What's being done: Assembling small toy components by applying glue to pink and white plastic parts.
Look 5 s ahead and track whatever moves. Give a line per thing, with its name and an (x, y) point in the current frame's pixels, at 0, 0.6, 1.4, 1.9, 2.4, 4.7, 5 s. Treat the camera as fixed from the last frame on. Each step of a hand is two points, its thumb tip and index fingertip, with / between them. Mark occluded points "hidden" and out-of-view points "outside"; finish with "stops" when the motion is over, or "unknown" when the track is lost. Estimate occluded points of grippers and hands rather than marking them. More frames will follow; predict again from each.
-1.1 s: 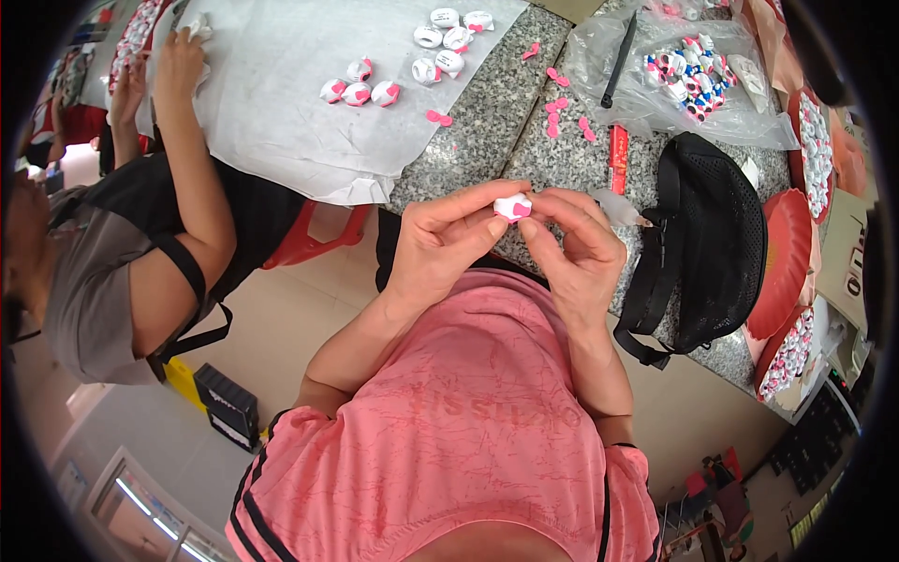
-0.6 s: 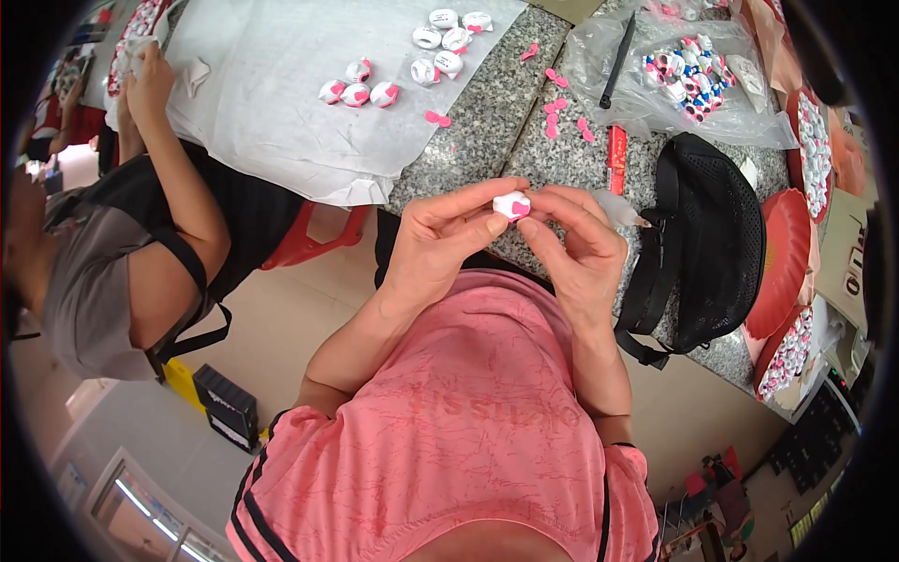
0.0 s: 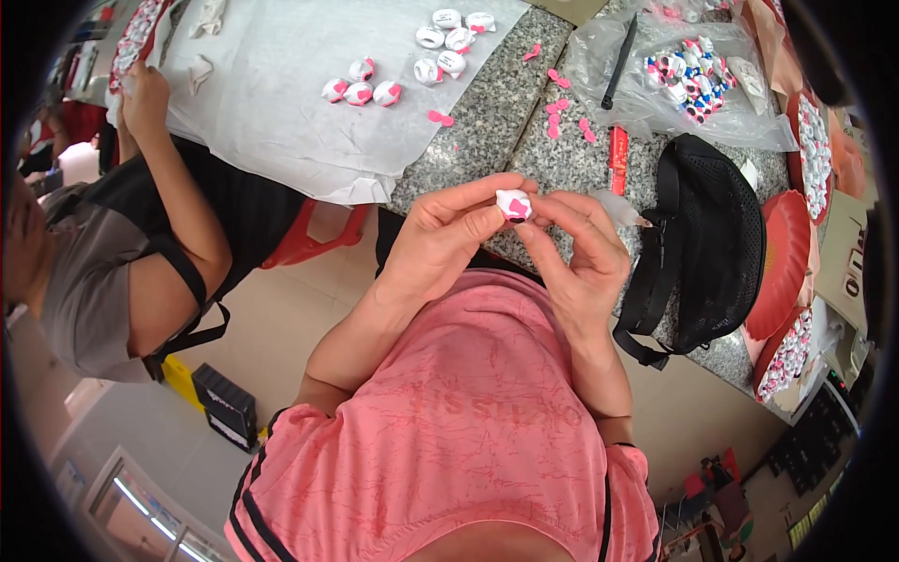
left hand: (497, 211)/(518, 175) (494, 203)/(515, 195) (510, 226)/(515, 184) (512, 222)/(517, 183) (507, 215)/(515, 173) unknown
right hand: (528, 230)/(536, 200) (549, 210)/(535, 204) (532, 229)/(534, 199) (532, 217)/(532, 192) (530, 218)/(535, 188) (522, 235)/(531, 212) unknown

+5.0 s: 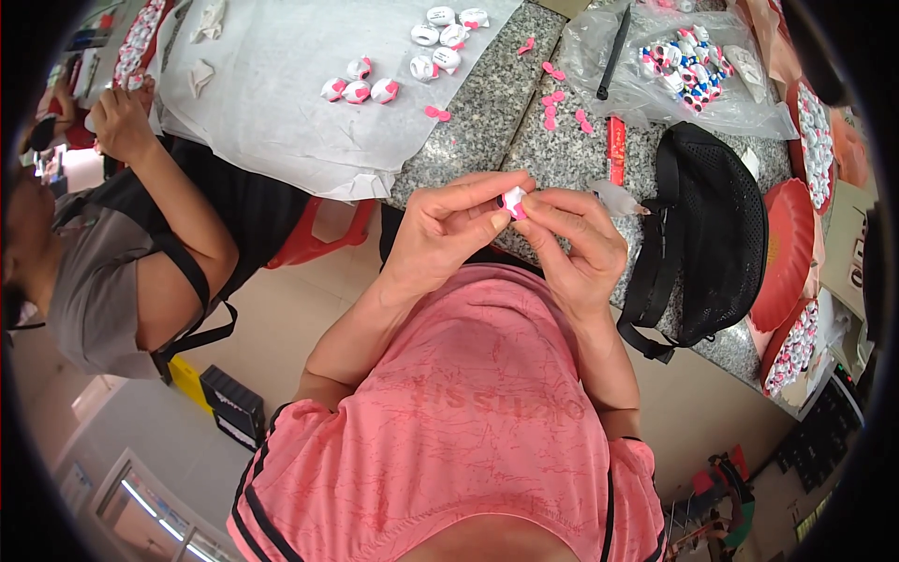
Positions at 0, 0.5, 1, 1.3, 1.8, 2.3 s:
small white and pink toy head: (514, 202) (521, 192) (523, 194) (521, 197) (515, 196) (398, 107)
left hand: (507, 219)/(523, 175) (512, 208)/(526, 165) (508, 204)/(522, 166) (507, 207)/(521, 170) (505, 208)/(513, 173) (412, 122)/(399, 98)

